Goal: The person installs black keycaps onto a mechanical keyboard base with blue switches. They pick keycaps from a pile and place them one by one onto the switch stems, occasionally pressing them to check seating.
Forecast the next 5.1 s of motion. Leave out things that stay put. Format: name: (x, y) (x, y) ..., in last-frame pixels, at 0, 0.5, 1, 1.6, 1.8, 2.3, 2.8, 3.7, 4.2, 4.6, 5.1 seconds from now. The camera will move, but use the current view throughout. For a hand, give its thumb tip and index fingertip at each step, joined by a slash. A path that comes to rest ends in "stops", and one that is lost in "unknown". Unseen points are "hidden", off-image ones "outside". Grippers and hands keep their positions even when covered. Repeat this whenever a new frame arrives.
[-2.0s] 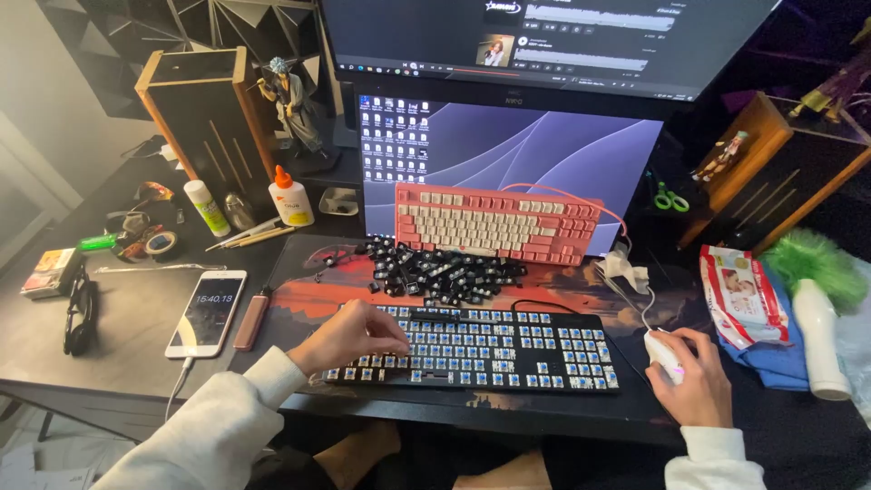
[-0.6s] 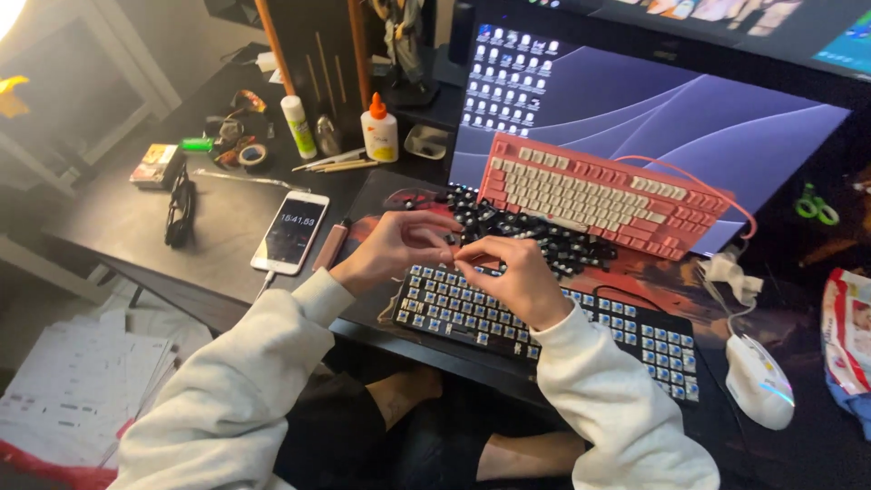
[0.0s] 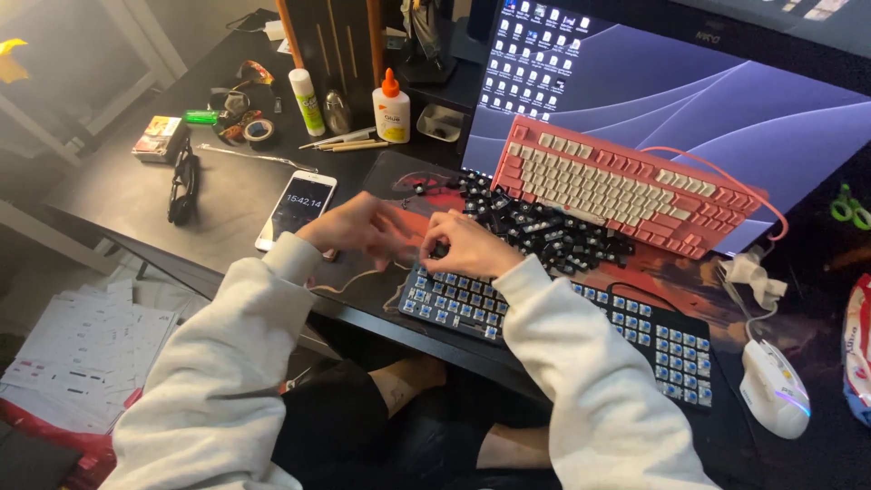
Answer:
small black-handled screwdriver: (524, 275) (524, 275) (524, 275) (524, 275) (524, 275) (517, 272) (517, 270) (447, 224) (441, 227) (437, 232) (427, 238)
left hand: (401, 251)/(410, 240) (402, 277)/(407, 277) (400, 275)/(405, 277) (409, 266)/(406, 278) (414, 264)/(407, 278) (415, 267)/(405, 278) (410, 269)/(405, 277) (415, 272)/(410, 280) (406, 271)/(404, 279) stops
right hand: (422, 266)/(427, 260) (416, 267)/(423, 265) (413, 271)/(420, 265) (452, 243)/(453, 240) (499, 259)/(500, 256) (522, 280)/(523, 269) (520, 278)/(523, 270) (446, 227)/(441, 209) (441, 232)/(436, 214) (437, 239)/(426, 225) (417, 246)/(409, 218)

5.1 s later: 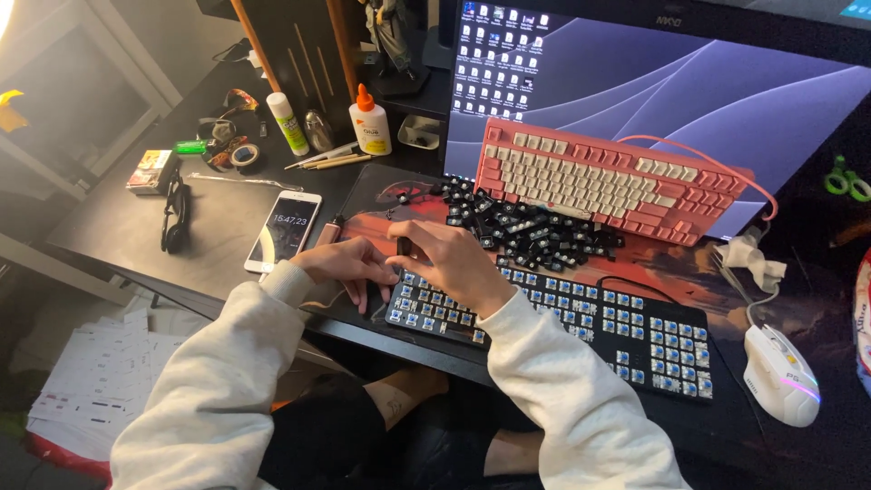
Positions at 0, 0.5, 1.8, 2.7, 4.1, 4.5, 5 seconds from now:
small black-handled screwdriver: (404, 249) (417, 238) (405, 242) stops
left hand: (393, 282)/(394, 290) (403, 300)/(387, 265) (410, 263)/(416, 244) (406, 271)/(406, 252) (401, 252)/(400, 245) (406, 258)/(407, 251) (407, 251)/(413, 231)
right hand: (396, 258)/(384, 230) (396, 245)/(411, 227) (398, 257)/(392, 235) (404, 253)/(408, 224) (751, 419)/(774, 383) (718, 403)/(742, 371) (704, 342)/(720, 303)

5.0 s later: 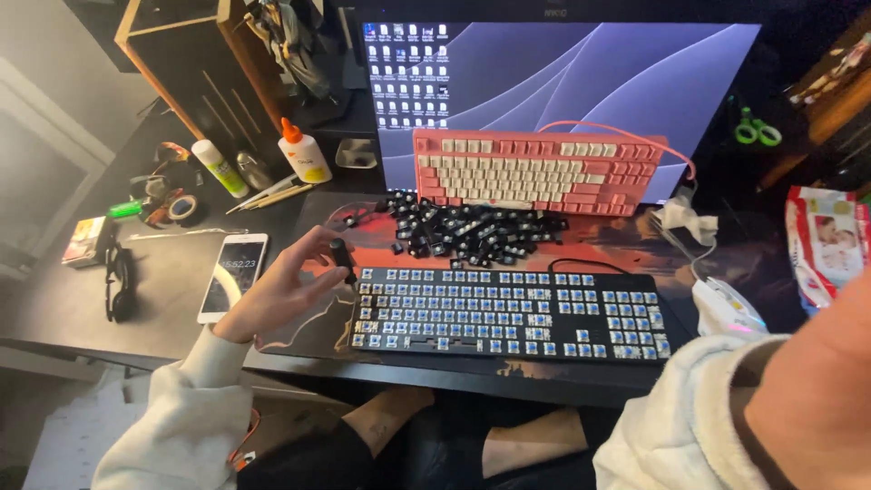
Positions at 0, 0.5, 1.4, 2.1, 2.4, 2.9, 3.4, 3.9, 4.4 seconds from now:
left hand: (350, 272)/(353, 252) (353, 284)/(342, 227) (352, 293)/(348, 230) (349, 293)/(349, 230) (358, 294)/(355, 234) (361, 287)/(355, 250) (361, 286)/(357, 241) (347, 290)/(356, 231) (358, 287)/(356, 245)
right hand: (610, 310)/(611, 272) (341, 269)/(320, 235) (336, 279)/(337, 260) (334, 279)/(325, 245) (341, 273)/(341, 255) (338, 279)/(344, 258) (339, 281)/(350, 260) (334, 273)/(334, 251) (339, 268)/(329, 247)

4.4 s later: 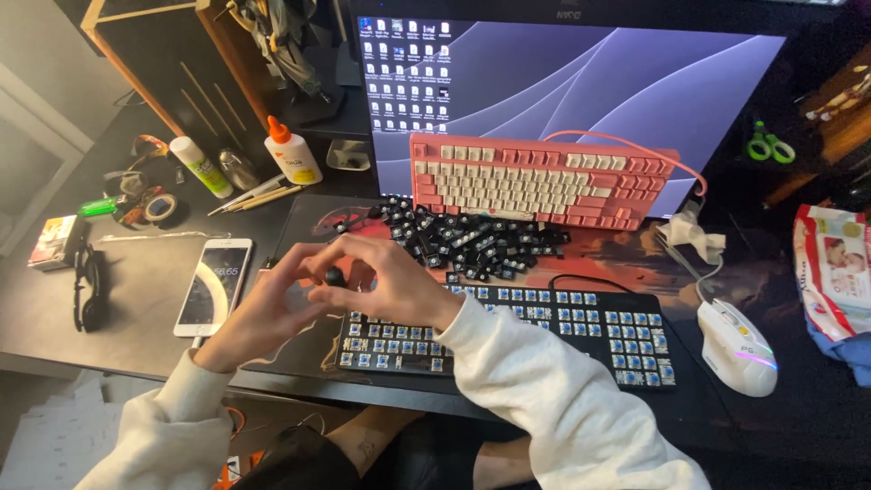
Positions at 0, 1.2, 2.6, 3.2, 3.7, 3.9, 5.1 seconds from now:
small black-handled screwdriver: (335, 279) (329, 284) (346, 272) (464, 237) (476, 258) (463, 279) (475, 302)
left hand: (341, 310)/(340, 266) (344, 320)/(340, 244) (309, 270)/(319, 251) (322, 268)/(329, 257) (348, 254)/(343, 247) (403, 291)/(405, 276) (432, 313)/(431, 278)
right hand: (319, 296)/(309, 271) (324, 293)/(312, 275) (325, 299)/(345, 270) (444, 255)/(455, 227) (454, 267)/(449, 256) (435, 294)/(430, 282) (441, 314)/(437, 309)

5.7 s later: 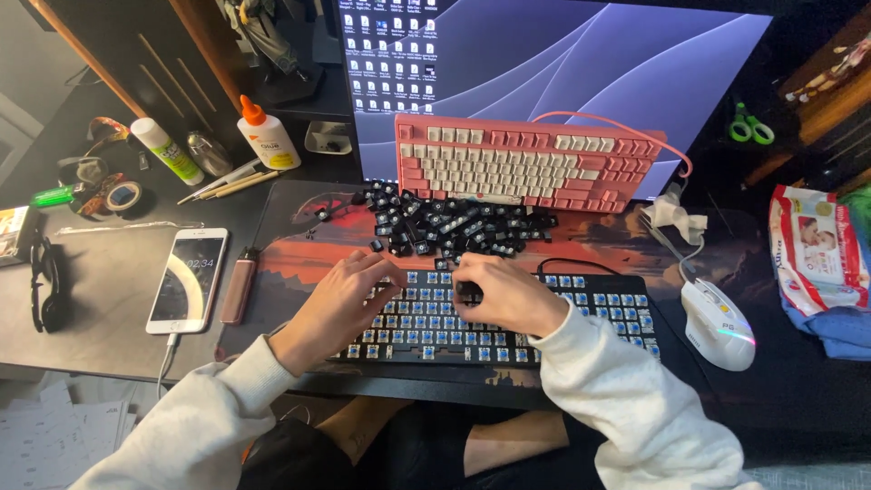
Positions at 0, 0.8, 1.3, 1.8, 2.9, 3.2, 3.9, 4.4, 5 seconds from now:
small black-handled screwdriver: (468, 293) (448, 286) (449, 284) (495, 236) (483, 261) (482, 261) (479, 267) (476, 264) (468, 272)
left hand: (398, 288)/(402, 286) (390, 291)/(398, 292) (393, 294)/(398, 298) (413, 324)/(418, 304) (411, 359)/(420, 320) (413, 358)/(420, 320) (413, 358)/(420, 320) (413, 359)/(421, 320) (438, 325)/(435, 294)
right hand: (462, 309)/(464, 308) (453, 299)/(454, 300) (454, 301)/(451, 301) (475, 244)/(462, 240) (459, 262)/(458, 273) (458, 262)/(458, 273) (453, 273)/(453, 281) (440, 287)/(454, 264) (449, 288)/(469, 274)

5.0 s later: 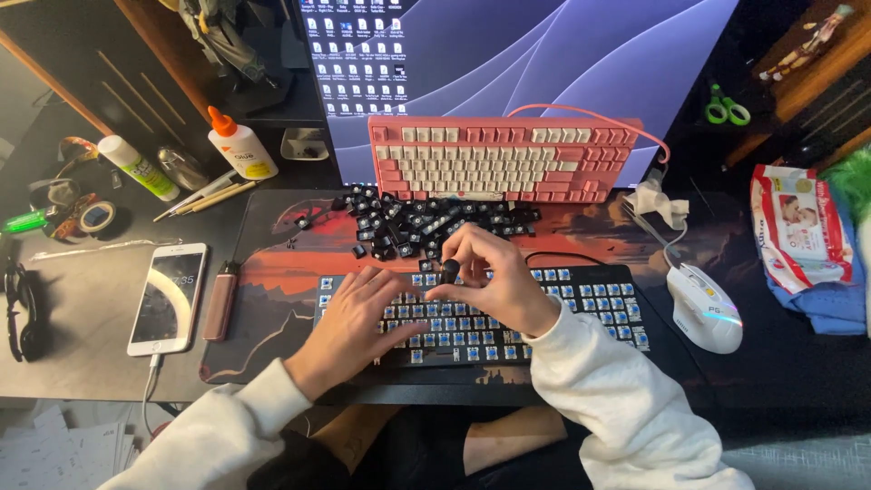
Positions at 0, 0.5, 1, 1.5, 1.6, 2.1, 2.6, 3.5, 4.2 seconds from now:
small black-handled screwdriver: (449, 272) (447, 274) (439, 281) (443, 277) (447, 266) (452, 281) (467, 283) (551, 349) (550, 462)
left hand: (423, 327)/(419, 296) (444, 300)/(446, 297) (437, 303)/(447, 295) (443, 300)/(453, 291) (458, 314)/(453, 277) (458, 317)/(448, 287) (383, 271)/(397, 259) (292, 224)/(290, 230) (493, 410)/(500, 416)
right hand: (431, 290)/(451, 275) (439, 285)/(427, 264) (437, 276)/(416, 264) (443, 281)/(427, 262) (440, 278)/(438, 258) (437, 293)/(437, 275) (436, 298)/(441, 281) (505, 361)/(527, 340) (510, 435)/(513, 419)

